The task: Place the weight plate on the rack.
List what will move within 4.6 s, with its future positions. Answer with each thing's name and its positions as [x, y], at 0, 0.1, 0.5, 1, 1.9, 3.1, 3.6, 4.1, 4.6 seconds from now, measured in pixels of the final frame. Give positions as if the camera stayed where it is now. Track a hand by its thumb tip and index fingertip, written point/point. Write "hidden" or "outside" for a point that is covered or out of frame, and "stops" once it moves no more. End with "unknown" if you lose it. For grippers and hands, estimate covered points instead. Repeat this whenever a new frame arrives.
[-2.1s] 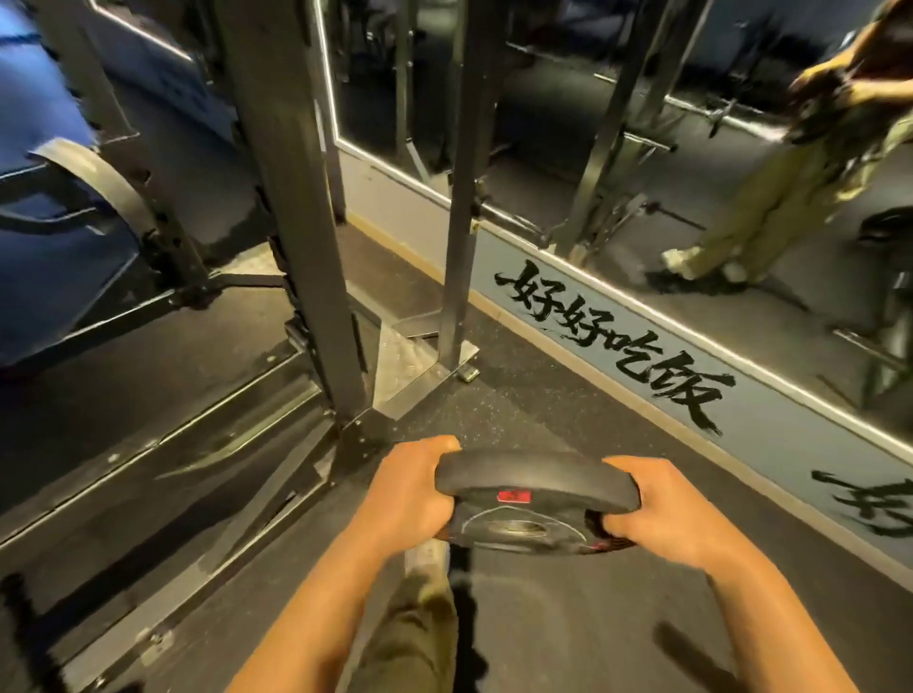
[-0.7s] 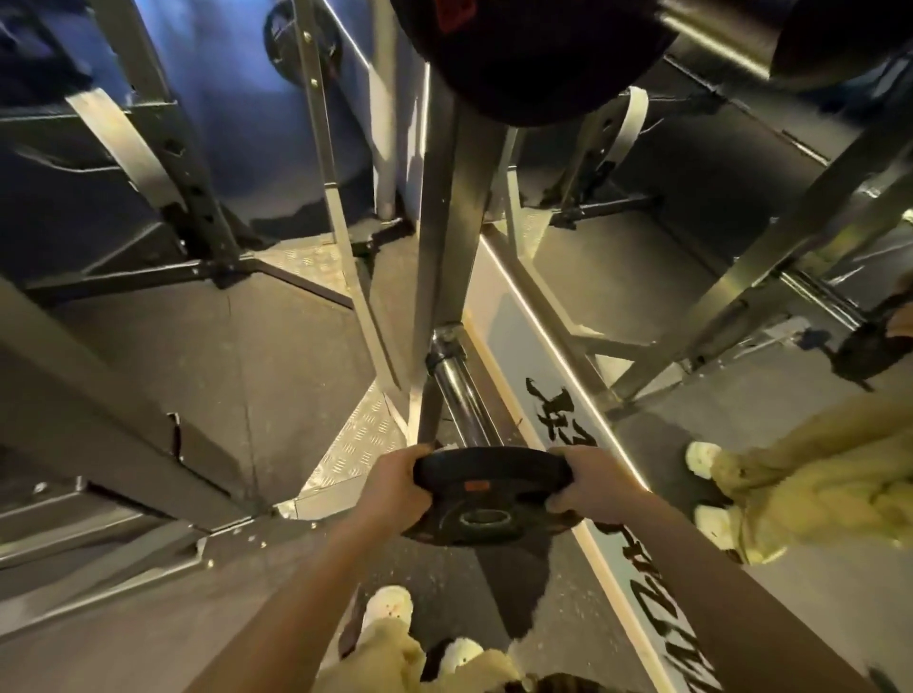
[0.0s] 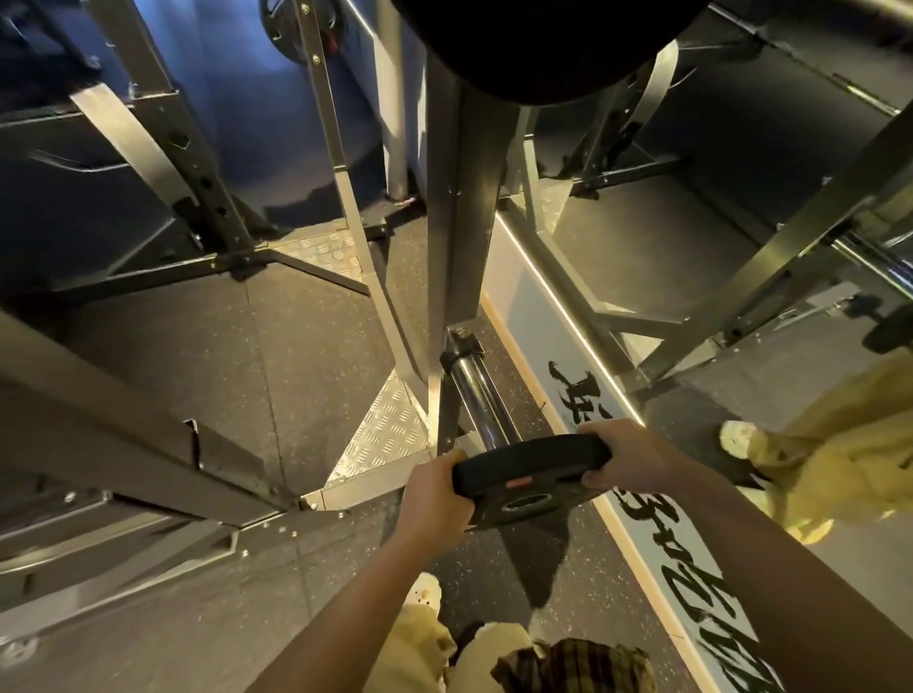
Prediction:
black weight plate with red label: [529, 480] [529, 482] [525, 475] [535, 465] [548, 451] [541, 438] [504, 450] [501, 455] [516, 434]
left hand: [473, 489]/[482, 464] [471, 486]/[478, 459] [483, 513]/[481, 483] [493, 493]/[492, 465] [505, 474]/[510, 448] [536, 450]/[528, 419] [488, 487]/[470, 400] [457, 507]/[460, 461] [490, 463]/[482, 431]
right hand: [579, 477]/[568, 454] [580, 473]/[567, 451] [572, 448]/[559, 436] [581, 460]/[569, 437] [587, 451]/[581, 421] [598, 383]/[596, 384] [555, 393]/[550, 406] [528, 408]/[534, 399] [587, 388]/[566, 404]

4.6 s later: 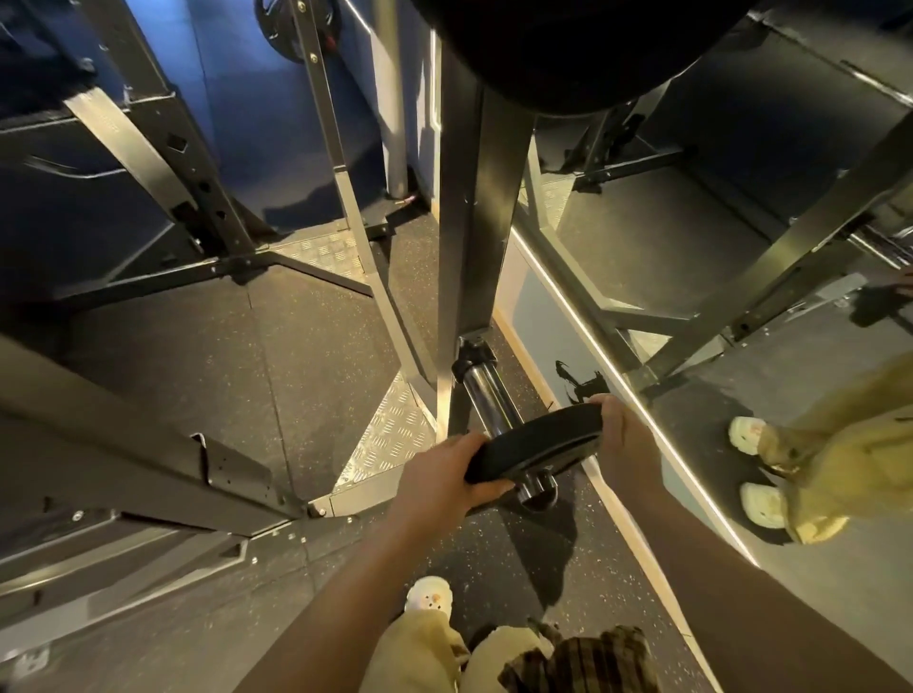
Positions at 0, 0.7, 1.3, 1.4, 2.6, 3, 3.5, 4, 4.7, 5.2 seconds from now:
black weight plate with red label: [534, 447] [503, 462] [499, 455] [495, 452] [515, 432] [501, 428] [510, 424] [497, 424] [481, 421] [507, 396]
left hand: [509, 480]/[499, 446] [472, 516]/[452, 450] [492, 479]/[470, 442] [489, 487]/[468, 434] [466, 480]/[457, 441] [475, 473]/[464, 429] [486, 472]/[474, 417] [462, 454]/[450, 424] [471, 467]/[446, 408] [519, 406]/[488, 381]
right hand: [606, 398]/[583, 414] [550, 387]/[549, 417] [499, 394]/[513, 425] [513, 388]/[521, 419] [591, 382]/[575, 395] [523, 367]/[522, 393] [572, 371]/[558, 390] [526, 358]/[531, 381] [498, 379]/[504, 383] [577, 344]/[568, 363]

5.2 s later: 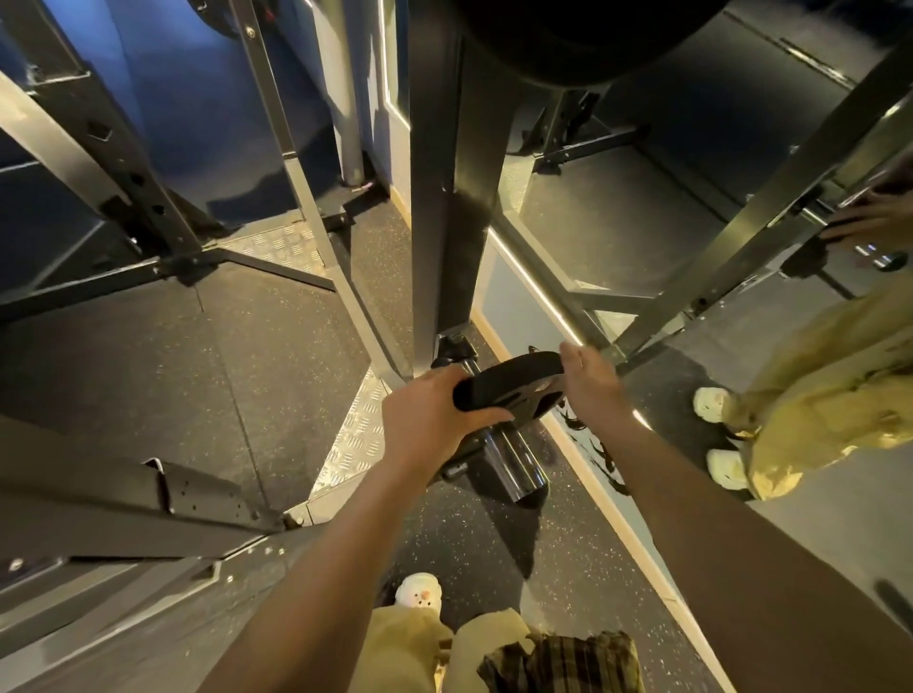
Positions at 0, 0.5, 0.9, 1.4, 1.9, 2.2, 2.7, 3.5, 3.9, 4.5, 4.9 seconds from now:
black weight plate with red label: [494, 394] [464, 413] [494, 386] [457, 409] [468, 390] [488, 381] [457, 393] [459, 384] [466, 371] [448, 380] [464, 357]
left hand: [509, 405]/[474, 381] [453, 459]/[425, 405] [489, 398]/[461, 373] [428, 450]/[404, 414] [449, 411]/[435, 373] [488, 405]/[463, 342] [426, 432]/[408, 407] [456, 428]/[415, 370] [443, 408]/[427, 370] [422, 430]/[396, 392] [453, 389]/[403, 354]
right hand: [562, 335]/[552, 354] [459, 374]/[478, 374] [529, 331]/[542, 327] [425, 387]/[450, 360] [476, 358]/[496, 322] [543, 334]/[581, 301] [450, 371]/[478, 338] [451, 349]/[468, 318] [487, 334]/[505, 304] [427, 382]/[446, 343] [484, 337]/[498, 322]

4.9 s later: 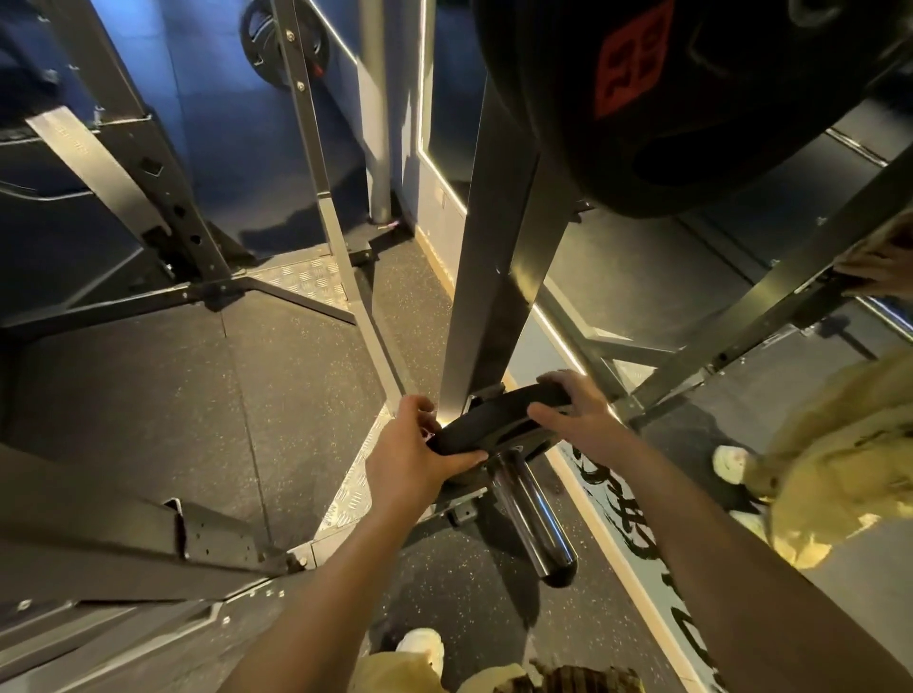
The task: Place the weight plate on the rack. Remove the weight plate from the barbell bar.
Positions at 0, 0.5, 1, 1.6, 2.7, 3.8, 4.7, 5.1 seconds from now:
black weight plate with red label: [499, 424] [489, 429] [508, 410] [504, 414] [494, 451] hidden hidden hidden
left hand: [486, 455]/[437, 415] [485, 470]/[446, 423] [518, 421]/[487, 407] [513, 442]/[481, 411] [420, 579]/[406, 555] outside unknown
right hand: [519, 404]/[531, 385] [478, 413]/[514, 378] [559, 370]/[561, 387] [497, 394]/[537, 369] [567, 490]/[554, 501] outside outside outside

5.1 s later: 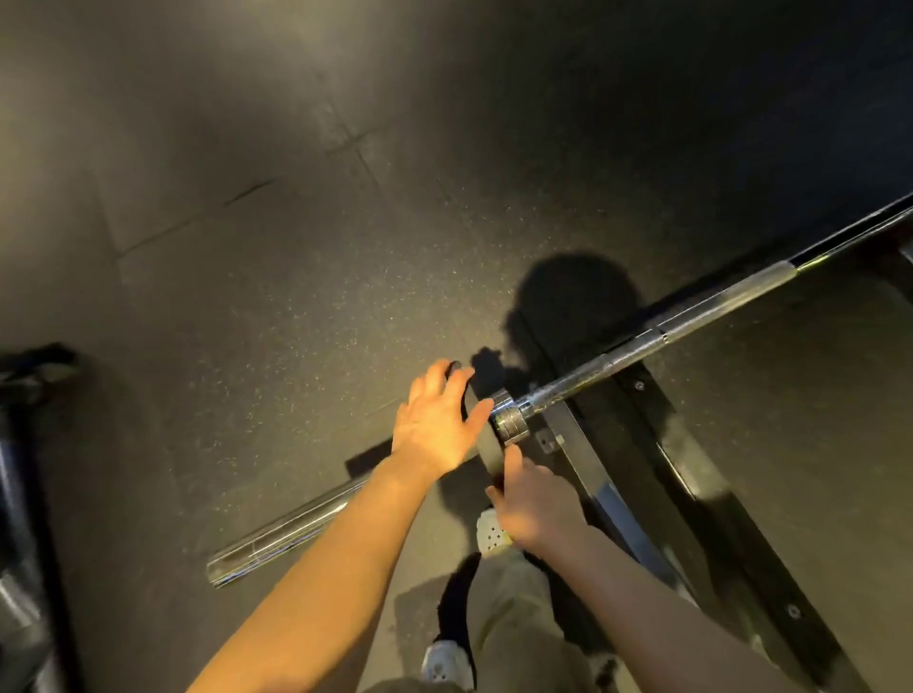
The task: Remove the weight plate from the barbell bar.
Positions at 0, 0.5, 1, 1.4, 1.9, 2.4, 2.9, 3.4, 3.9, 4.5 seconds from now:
small black weight plate: [482, 429] [487, 435] [475, 414] [494, 441] [475, 428] [475, 431] [422, 463] [407, 473] [406, 464] [399, 481]
left hand: [484, 397]/[468, 364] [480, 399]/[483, 381] [456, 369]/[466, 368] [477, 418]/[485, 396] [464, 381]/[465, 381] [460, 386]/[461, 387] [403, 423]/[403, 420] [393, 433]/[389, 429] [393, 414]/[387, 419] [389, 439]/[382, 437]
right hand: [486, 478]/[502, 451] [483, 479]/[503, 443] [458, 432]/[482, 402] [474, 481]/[502, 463] [459, 451]/[490, 439] [460, 459]/[482, 444] [413, 507]/[432, 491] [402, 516]/[418, 500] [396, 507]/[416, 484] [389, 524]/[410, 507]

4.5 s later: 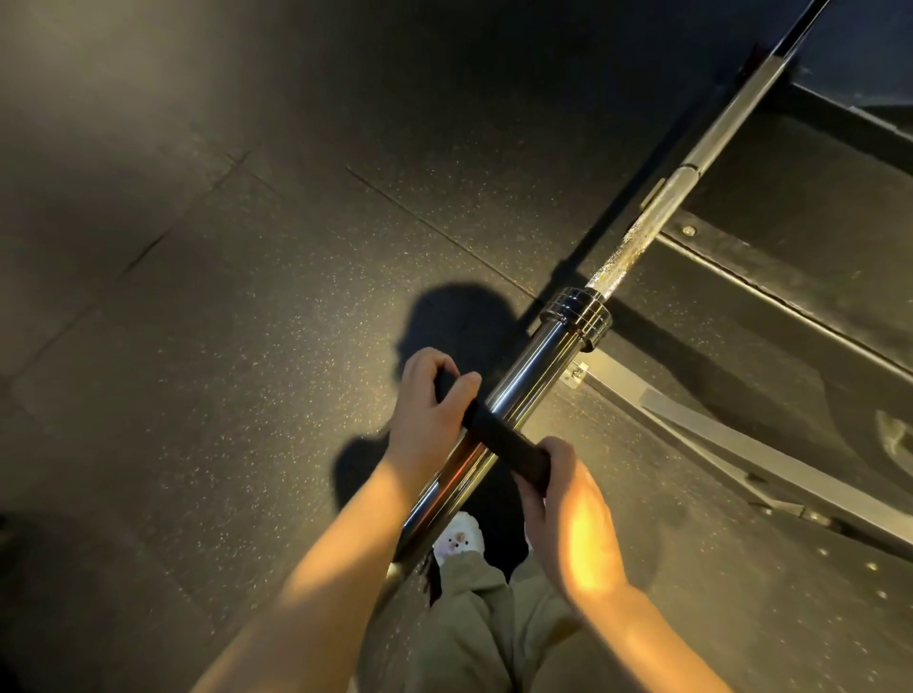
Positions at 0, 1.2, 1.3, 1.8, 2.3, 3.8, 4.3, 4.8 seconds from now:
small black weight plate: [495, 433] [455, 461] [456, 461] [449, 479] [436, 501] [345, 619] [319, 625] [302, 640]
left hand: [475, 379]/[465, 382] [424, 408]/[428, 413] [423, 410]/[427, 414] [417, 421]/[417, 421] [399, 445]/[402, 443] [303, 561]/[316, 547] [293, 545]/[295, 540] [266, 570]/[292, 547]
right hand: [510, 483]/[529, 449] [478, 514]/[500, 483] [481, 511]/[501, 486] [471, 523]/[488, 491] [460, 545]/[477, 511] [365, 666]/[385, 676] [310, 678]/[340, 666] outside/[318, 681]

